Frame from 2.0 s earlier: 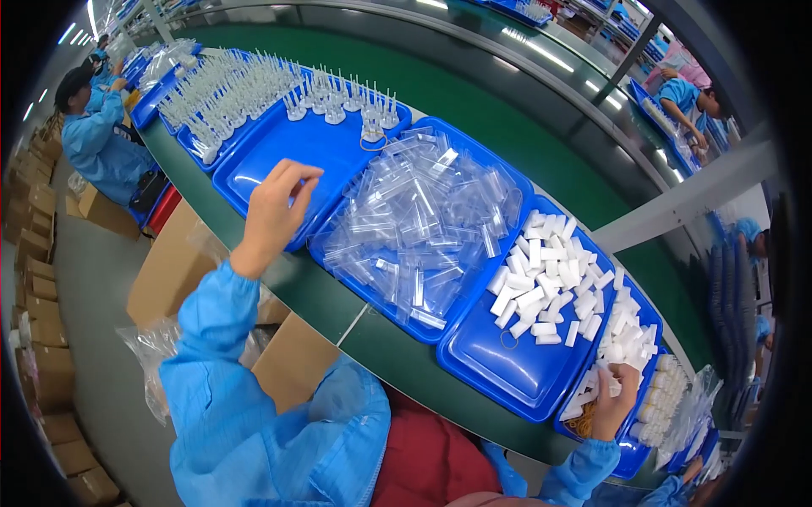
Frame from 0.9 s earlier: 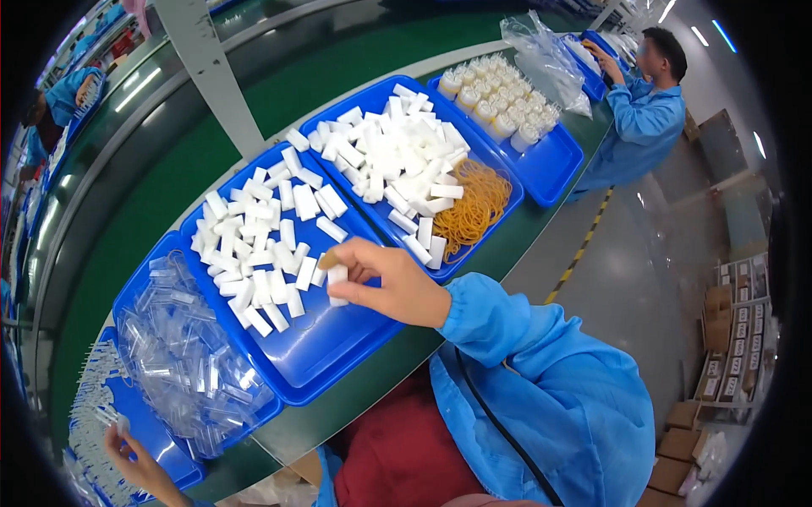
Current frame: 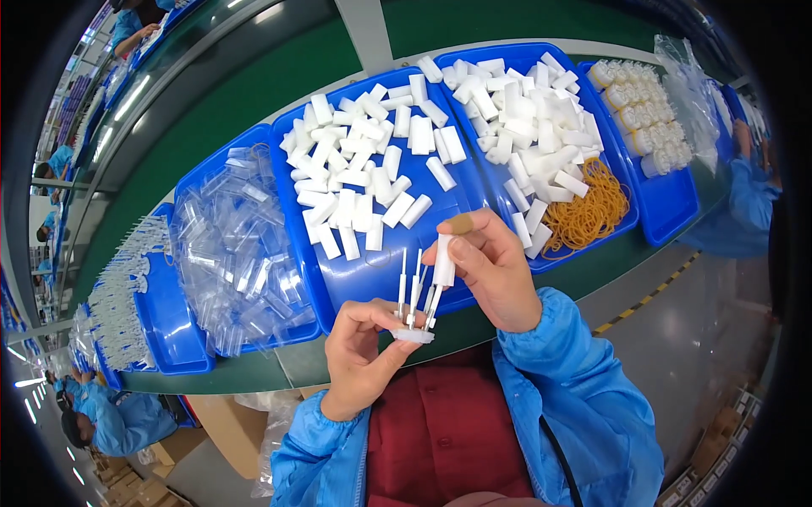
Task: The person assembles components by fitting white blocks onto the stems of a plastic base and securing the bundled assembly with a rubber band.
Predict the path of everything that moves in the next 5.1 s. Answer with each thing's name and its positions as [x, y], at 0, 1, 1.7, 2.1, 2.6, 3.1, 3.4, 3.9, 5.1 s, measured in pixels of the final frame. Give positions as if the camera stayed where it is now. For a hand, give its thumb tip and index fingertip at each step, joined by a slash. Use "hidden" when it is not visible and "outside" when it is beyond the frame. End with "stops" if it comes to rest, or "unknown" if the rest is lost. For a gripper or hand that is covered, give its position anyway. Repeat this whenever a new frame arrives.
plastic base with thin stems: [414, 322] [416, 277] [423, 258] [423, 258] [423, 258] [419, 278] [424, 274] [447, 309] [426, 309]
white block: [444, 260] [415, 266] [427, 259] [427, 259] [427, 259] [417, 267] [422, 263] [456, 284] [426, 285]
rubber-banded white block assembly: [656, 165] [656, 165] [532, 258] [459, 302] [456, 316] [676, 178] [655, 164] stops
left hand: [417, 337]/[393, 320] [408, 304]/[411, 289] [463, 323]/[457, 276] [456, 335]/[444, 267] [454, 342]/[442, 272] [419, 309]/[421, 281] [418, 298]/[422, 281] [436, 325]/[429, 309] [423, 327]/[421, 317]
right hand: [457, 239]/[443, 225] [663, 168]/[681, 163] [566, 241]/[555, 203] [467, 282]/[467, 235] [458, 287]/[460, 241] [693, 183]/[701, 178] [662, 161]/[676, 160] [550, 276]/[555, 229] [519, 237]/[529, 202]

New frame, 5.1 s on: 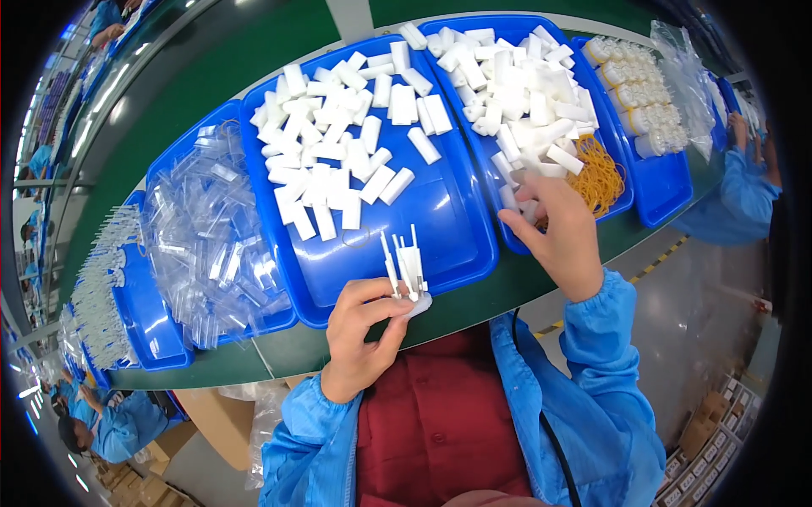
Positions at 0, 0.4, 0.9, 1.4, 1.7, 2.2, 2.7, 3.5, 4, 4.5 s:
plastic base with thin stems: [411, 293] [418, 290] [414, 322] [402, 309] [442, 282] [424, 259] [436, 261] [428, 306] [412, 299] [410, 290]
white block: [411, 266] [416, 262] [422, 288] [404, 273] hidden hidden hidden [420, 276] [407, 258] [393, 259]
white block: [510, 200] [524, 192] [443, 242] [415, 282] [450, 271] [421, 248] [433, 251] [441, 287] hidden hidden
white block: [535, 215] [535, 215] [535, 215] hidden hidden hidden hidden [443, 235] [426, 291] [420, 269]
left hand: [408, 311]/[406, 301] [414, 308]/[413, 297] [414, 334]/[403, 320] [405, 319]/[397, 312] [434, 311]/[430, 305] [419, 284]/[412, 275] [424, 291]/[420, 280] [421, 323]/[426, 311] [405, 307]/[390, 303] [407, 304]/[394, 295]
right hand: [511, 216]/[523, 179] [509, 211]/[518, 169] [460, 202]/[435, 204] [433, 256]/[405, 241] [479, 255]/[459, 219] [552, 208]/[542, 197] [561, 204]/[554, 183] [452, 219]/[444, 197] [430, 286]/[429, 272] [523, 202]/[512, 190]

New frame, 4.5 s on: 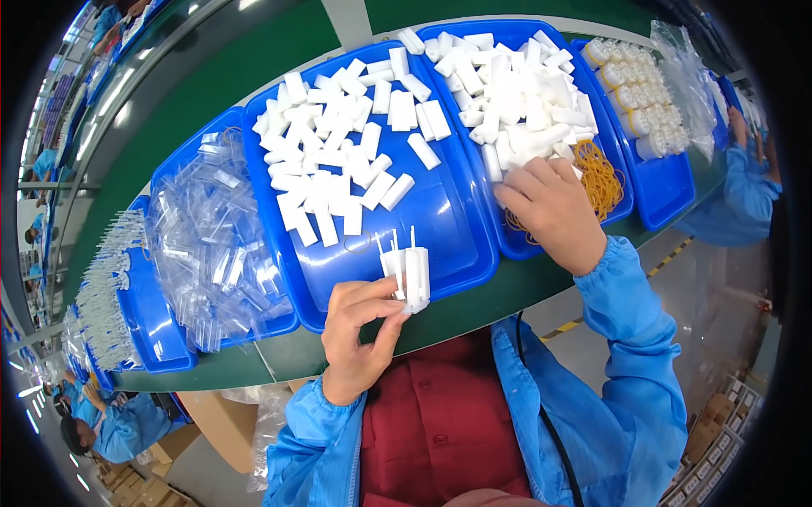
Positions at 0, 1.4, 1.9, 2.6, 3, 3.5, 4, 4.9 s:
plastic base with thin stems: [409, 295] [413, 303] [415, 297] [404, 285] [428, 308] [409, 305] [407, 302] [398, 288]
white block: [391, 265] [393, 281] [401, 264] [381, 263] [410, 283] [391, 281] [393, 272] hidden
white block: hidden [423, 255] [421, 288] [413, 262] [448, 288] hidden hidden hidden
white block: hidden hidden hidden hidden [452, 234] [424, 283] [427, 286] [419, 287]
left hand: [405, 309]/[392, 301] [407, 325]/[422, 301] [410, 308]/[400, 294] [405, 301]/[410, 288] [424, 331]/[447, 319] [409, 328]/[430, 314] [404, 314]/[385, 299] [397, 314]/[394, 300]
right hand: [521, 206]/[509, 194] [418, 235]/[422, 220] [407, 282]/[414, 268] [548, 186]/[544, 168] [459, 210]/[447, 192] [417, 259]/[419, 247] [422, 291]/[423, 257] [440, 287]/[436, 239]

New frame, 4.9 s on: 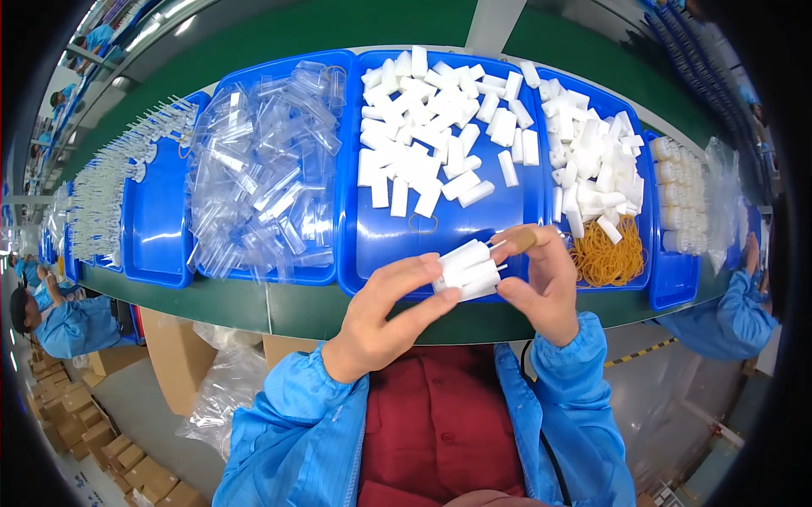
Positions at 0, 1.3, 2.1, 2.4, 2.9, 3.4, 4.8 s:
plastic base with thin stems: [454, 276] [244, 261] [424, 251] [420, 243] [434, 261] [430, 264] [440, 269]
clear plastic sleeve: hidden hidden [501, 237] [498, 234] [496, 260] [465, 269] [495, 260]
left hand: [438, 301]/[453, 284] [267, 271]/[238, 258] [425, 276]/[434, 253] [429, 274]/[439, 247] [440, 286]/[444, 257] [443, 281]/[445, 257] [434, 290]/[426, 249]
right hand: [493, 287]/[505, 244] [318, 203]/[303, 202] [507, 249]/[511, 223] [540, 243]/[541, 222] [510, 264]/[504, 238] [481, 277]/[488, 254] [498, 273]/[513, 235]

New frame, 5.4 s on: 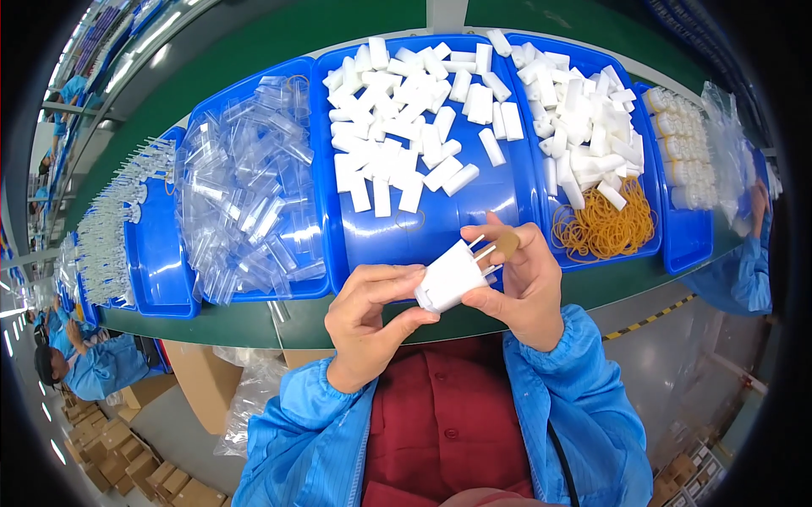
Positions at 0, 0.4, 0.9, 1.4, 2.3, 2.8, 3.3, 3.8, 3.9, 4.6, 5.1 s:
plastic base with thin stems: [438, 288] [432, 290] [265, 277] [237, 286] [375, 278] [385, 275] [398, 276] [410, 273] [411, 279] [376, 285] [254, 278]
clear plastic sleeve: hidden hidden hidden hidden [403, 264] [414, 272] [424, 271] [458, 252] [450, 262] [396, 298] hidden
left hand: [434, 312]/[416, 276] [443, 311]/[450, 274] [297, 294]/[262, 275] [252, 287]/[225, 272] [386, 294]/[380, 266] [395, 284]/[391, 263] [419, 289]/[412, 263] [406, 293]/[398, 258] [401, 297]/[394, 269] [392, 312]/[382, 282] [267, 288]/[247, 265]
right hand: [462, 300]/[486, 246] [463, 303]/[472, 273] [362, 237]/[339, 222] [304, 242]/[296, 238] [404, 245]/[423, 224] [411, 267]/[429, 242] [422, 268]/[435, 248] [461, 253]/[470, 222] [465, 255]/[478, 220] [412, 302]/[411, 271] [335, 212]/[319, 215]

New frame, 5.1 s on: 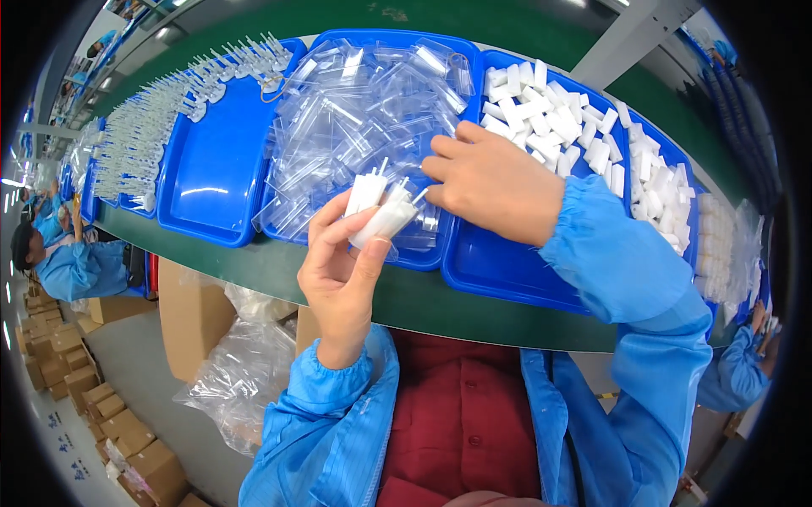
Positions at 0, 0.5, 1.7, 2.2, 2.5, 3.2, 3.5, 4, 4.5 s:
plastic base with thin stems: [373, 223] [456, 245] [494, 262] [512, 269] [513, 268] [511, 259] [512, 259] [517, 263] [495, 263]
clear plastic sleeve: hidden [524, 220] [541, 260] [535, 276] [536, 275] [532, 262] [528, 264] hidden hidden
left hand: [386, 239]/[370, 207] [461, 269]/[460, 237] [505, 284]/[512, 255] [500, 295]/[510, 263] [504, 293]/[495, 244] [499, 286]/[516, 266] [497, 285]/[517, 258] [501, 292]/[522, 261] [499, 288]/[507, 259]
right hand: [464, 192]/[443, 189] [529, 216]/[531, 174] [535, 271]/[546, 249] [527, 287]/[552, 248] [532, 292]/[548, 247] [545, 272]/[558, 248] [541, 264]/[546, 247] [537, 263]/[541, 254] [525, 288]/[534, 264]

